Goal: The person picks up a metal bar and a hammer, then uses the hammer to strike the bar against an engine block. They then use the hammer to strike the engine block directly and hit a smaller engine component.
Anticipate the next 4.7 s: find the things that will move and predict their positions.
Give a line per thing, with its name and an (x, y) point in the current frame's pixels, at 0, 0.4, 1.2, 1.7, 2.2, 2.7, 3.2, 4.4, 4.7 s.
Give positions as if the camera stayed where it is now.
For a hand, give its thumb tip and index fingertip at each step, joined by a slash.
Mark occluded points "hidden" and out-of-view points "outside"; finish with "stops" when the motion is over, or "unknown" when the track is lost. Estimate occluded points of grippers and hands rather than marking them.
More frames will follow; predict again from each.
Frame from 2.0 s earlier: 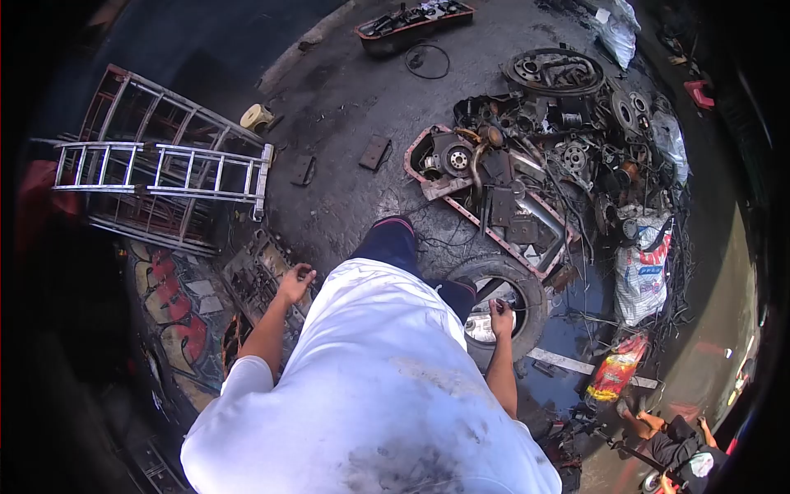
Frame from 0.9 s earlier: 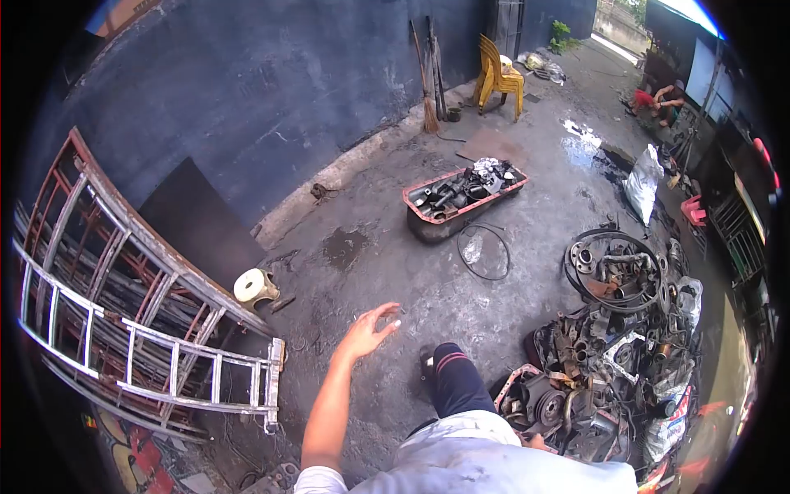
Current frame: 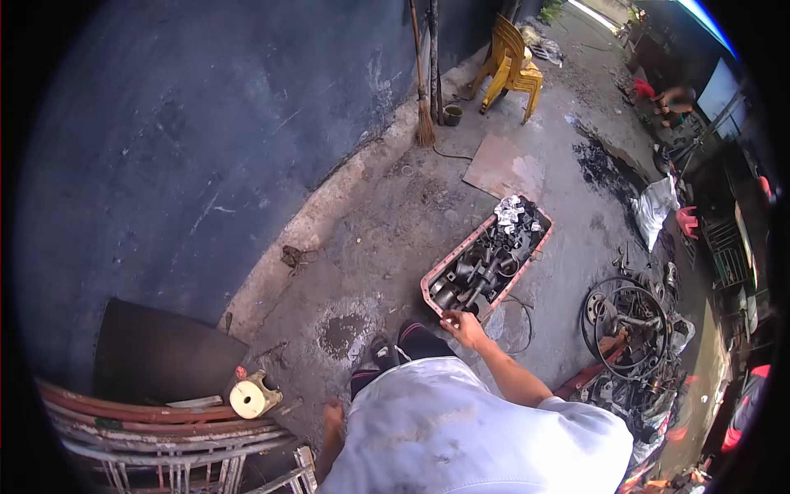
long flat dark metal bar: (438, 68) (438, 68) (439, 50) (429, 58) (457, 55) (520, 33) (559, 109) (326, 340) (355, 399)
left hand: (340, 399)/(332, 394) (310, 143)/(308, 143) (456, 55)/(457, 53) (438, 39)/(439, 40) (466, 44)/(475, 47) (523, 9)/(533, 12) (561, 28)/(575, 29) (534, 375)/(536, 381) (646, 457)/(656, 469)
right hand: (442, 323)/(445, 316) (464, 221)/(468, 223) (491, 180)/(494, 188) (507, 156)/(510, 165) (489, 130)/(489, 138) (496, 106)/(522, 120) (513, 200)/(529, 205) (309, 240)/(302, 238) (308, 300)/(302, 301)

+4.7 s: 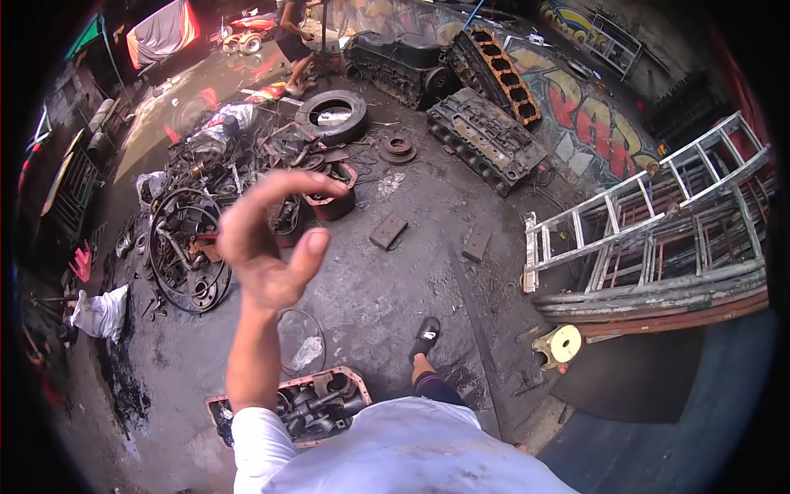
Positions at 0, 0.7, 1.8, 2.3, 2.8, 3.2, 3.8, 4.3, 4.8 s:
long flat dark metal bar: (481, 346) (465, 219) (460, 139) (453, 116) (438, 107) (431, 97) (431, 92) (426, 84) (423, 90)
left hand: (327, 234)/(312, 173) (525, 12)/outside (372, 123)/(368, 123) (406, 142)/(401, 146) (383, 120)/(382, 126) (358, 105)/(357, 108) (399, 107)/(396, 111) (396, 95)/(395, 100) (390, 100)/(389, 105)
right hand: (502, 454)/(508, 453) (506, 287)/(516, 289) (497, 170)/(506, 176) (491, 137)/(499, 141) (471, 120)/(479, 122) (460, 109)/(469, 112) (465, 100)/(471, 104) (459, 92)/(464, 94) (455, 99)/(461, 102)

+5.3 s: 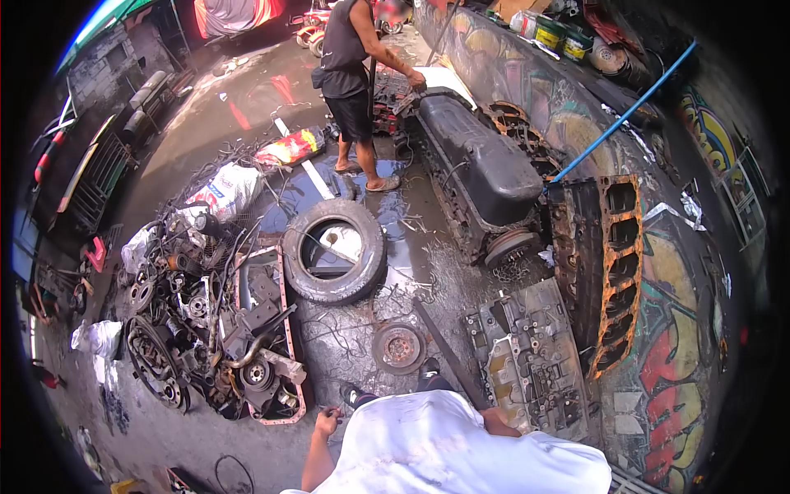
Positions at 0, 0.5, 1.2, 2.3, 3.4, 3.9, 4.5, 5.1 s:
long flat dark metal bar: (447, 352) (446, 347) (443, 353) (446, 342) (367, 230) (359, 239) (358, 218) (356, 208)
left hand: (339, 410)/(338, 409) (338, 413)/(337, 412) (340, 419)/(340, 418) (344, 418)/(342, 418) (286, 365)/(288, 366) (241, 318)/(244, 321) (255, 323)/(258, 325) (249, 339)/(251, 341)
right hand: (479, 412)/(487, 413) (477, 409)/(480, 405) (477, 415)/(475, 411) (480, 401)/(485, 400) (380, 237)/(382, 243) (367, 252)/(368, 258) (381, 222)/(380, 230) (373, 204)/(375, 212)

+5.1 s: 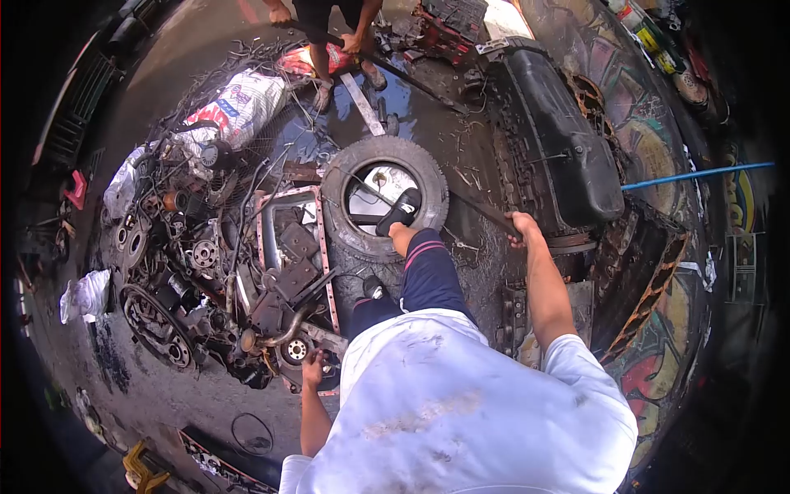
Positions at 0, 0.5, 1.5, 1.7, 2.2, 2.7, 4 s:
long flat dark metal bar: (481, 207) (471, 200) (482, 216) (481, 212) (481, 202) (482, 202) (490, 120)
left hand: (321, 351)/(321, 350) (316, 335)/(316, 331) (273, 283)/(269, 278) (239, 264)/(235, 258) (286, 397)/(288, 399) (305, 285)/(305, 281) (285, 252)/(282, 255)
right hand: (507, 213)/(505, 222) (503, 197)/(503, 210) (513, 233)/(515, 244) (513, 221)/(513, 236) (513, 208)/(517, 225) (503, 222)/(507, 234) (509, 120)/(521, 141)

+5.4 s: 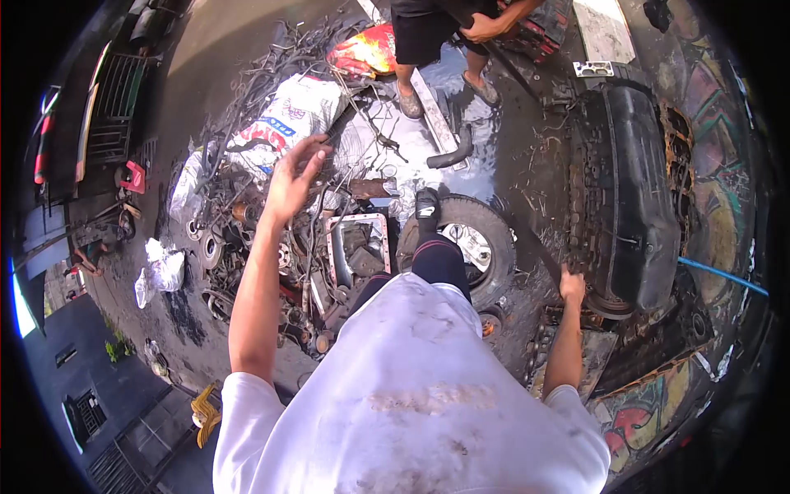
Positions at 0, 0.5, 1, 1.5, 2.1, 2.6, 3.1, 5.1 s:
long flat dark metal bar: (543, 253) (545, 228) (544, 222) (525, 214) (523, 211) (544, 214) (546, 219) (551, 240)
left hand: (322, 154)/(325, 139) (390, 116)/(392, 106) (330, 187)/(328, 180) (291, 310)/(291, 310) (297, 235)/(301, 233) (317, 239)/(317, 237) (334, 209)/(336, 207) unknown
right hand: (561, 260)/(574, 274) (568, 244)/(578, 261) (564, 223)/(576, 241) (560, 240)/(564, 243) (553, 232)/(569, 248) (566, 223)/(569, 232) (556, 243)/(557, 251) (562, 259)/(562, 266)

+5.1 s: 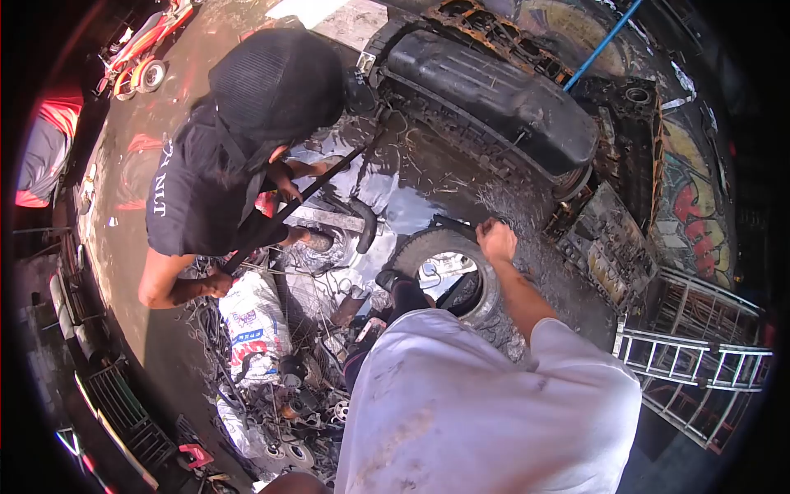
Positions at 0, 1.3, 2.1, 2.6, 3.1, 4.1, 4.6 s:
long flat dark metal bar: (459, 226) (458, 217) (454, 217) (448, 220) (463, 233) (465, 281) hidden
left hand: outside (353, 343)/(347, 327) (350, 337)/(343, 322) (345, 340)/(339, 328) (294, 450)/(291, 444) (515, 431)/(520, 427) (563, 420)/(565, 416)
right hand: (480, 227)/(488, 229) (481, 211)/(488, 214) (479, 208)/(486, 209) (480, 219)/(488, 219) (491, 216)/(509, 210) (403, 261)/(406, 250) (484, 266)/(482, 255)

